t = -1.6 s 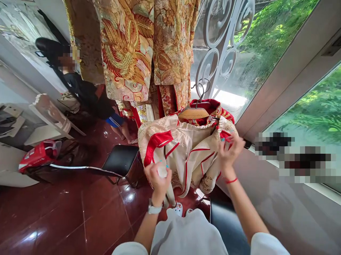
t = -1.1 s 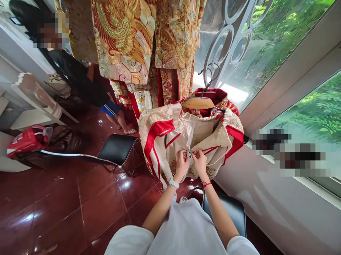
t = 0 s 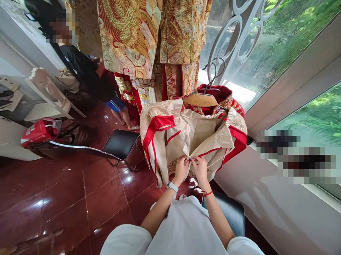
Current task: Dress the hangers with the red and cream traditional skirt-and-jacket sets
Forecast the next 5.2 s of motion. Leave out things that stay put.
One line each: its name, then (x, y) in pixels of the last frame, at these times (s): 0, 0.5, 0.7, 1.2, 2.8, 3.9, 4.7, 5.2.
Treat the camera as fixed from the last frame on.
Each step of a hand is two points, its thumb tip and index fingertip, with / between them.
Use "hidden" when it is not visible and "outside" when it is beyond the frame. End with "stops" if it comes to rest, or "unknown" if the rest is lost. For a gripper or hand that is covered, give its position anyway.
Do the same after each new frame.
cream skirt with red trim: (190, 140) (191, 142) (192, 141) (191, 140) (193, 143) (191, 144) (195, 141) (197, 142)
left hand: (187, 161)/(189, 160) (186, 163)/(189, 162) (187, 162)/(191, 160) (186, 163)/(190, 159) (192, 153)/(195, 151) (172, 102)/(165, 107) (157, 110)/(161, 108) (154, 110)/(152, 113)
right hand: (192, 158)/(190, 159) (190, 159)/(193, 165) (191, 158)/(194, 163) (190, 156)/(193, 162) (198, 143)/(200, 150) (240, 116)/(235, 117) (241, 115)/(242, 106) (242, 114)/(242, 116)

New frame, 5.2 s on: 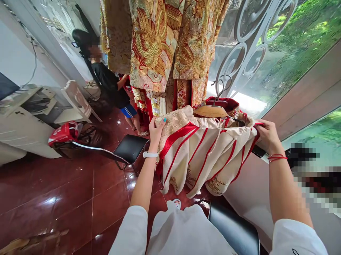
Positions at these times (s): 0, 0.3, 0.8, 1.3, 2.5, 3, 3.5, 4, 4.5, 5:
cream skirt with red trim: (205, 150) (206, 150) (199, 151) (198, 150) (203, 159) (204, 157) (203, 155) (200, 161) (203, 157) (199, 156)
left hand: (165, 118)/(163, 120) (162, 127)/(157, 123) (208, 145)/(211, 150) (220, 143)/(222, 143) (218, 188)/(213, 205) (195, 180)/(192, 190) (196, 224)/(194, 241) outside (147, 129)/(150, 129) (160, 121)/(160, 122)
right hand: (251, 124)/(251, 126) (260, 131)/(260, 119) (251, 134)/(249, 126) (256, 136)/(253, 132) (202, 128)/(206, 134) (202, 129)/(213, 133) (207, 125)/(205, 130) (200, 121)/(206, 124) (200, 127)/(209, 130) (202, 128)/(212, 131)

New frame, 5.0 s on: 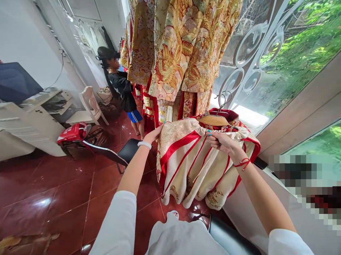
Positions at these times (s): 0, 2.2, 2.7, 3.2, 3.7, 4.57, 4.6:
left hand: (168, 125)/(167, 127) (209, 143)/(204, 151) (213, 147)/(204, 153) (211, 145)/(206, 153) (204, 144)/(206, 136) (215, 136)/(214, 140) (215, 136)/(214, 140)
right hand: (205, 134)/(214, 138) (203, 131)/(202, 138) (212, 144)/(203, 140) (207, 140)/(202, 131) (213, 141)/(210, 145) (216, 146)/(212, 148) (216, 146)/(212, 148)

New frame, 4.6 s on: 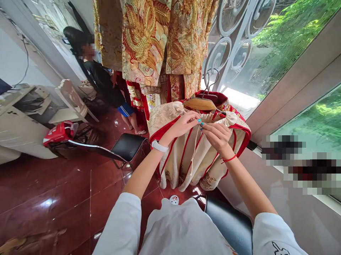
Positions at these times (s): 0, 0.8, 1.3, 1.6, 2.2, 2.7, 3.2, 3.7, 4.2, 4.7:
left hand: (203, 120)/(202, 125) (171, 119)/(170, 120) (150, 145)/(146, 152) (153, 152)/(144, 161) (130, 126)/(122, 132) (190, 141)/(195, 131) (203, 123)/(204, 127) (210, 127)/(211, 120) (206, 123)/(217, 113) (222, 109)/(222, 112)
right hand: (204, 131)/(200, 134) (222, 130)/(215, 127) (242, 125)/(233, 132) (249, 144)/(240, 153) (262, 131)/(257, 144) (251, 167)/(236, 169) (285, 174)/(266, 188) (252, 155)/(250, 152) (249, 132)/(243, 126) (253, 132)/(250, 120)

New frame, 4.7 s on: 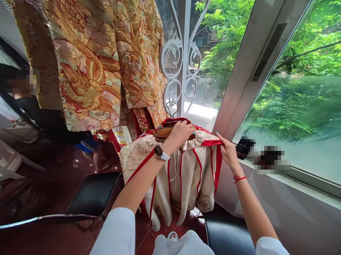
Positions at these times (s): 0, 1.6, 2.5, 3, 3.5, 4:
left hand: (190, 131)/(191, 133) (199, 137)/(196, 134) (187, 131)/(189, 131) (189, 132)/(189, 134) (190, 132)/(189, 134) (158, 155)/(157, 151)

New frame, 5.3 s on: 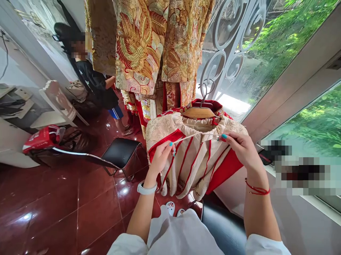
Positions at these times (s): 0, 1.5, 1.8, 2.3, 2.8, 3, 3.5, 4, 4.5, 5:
right hand: (219, 138)/(215, 142) (201, 144)/(198, 144) (214, 134)/(211, 139) (214, 136)/(210, 136) (194, 133)/(192, 136) (197, 131)/(193, 134) (210, 130)/(205, 134) (208, 142)/(211, 147) (218, 141)/(222, 145) (238, 130)/(239, 126)

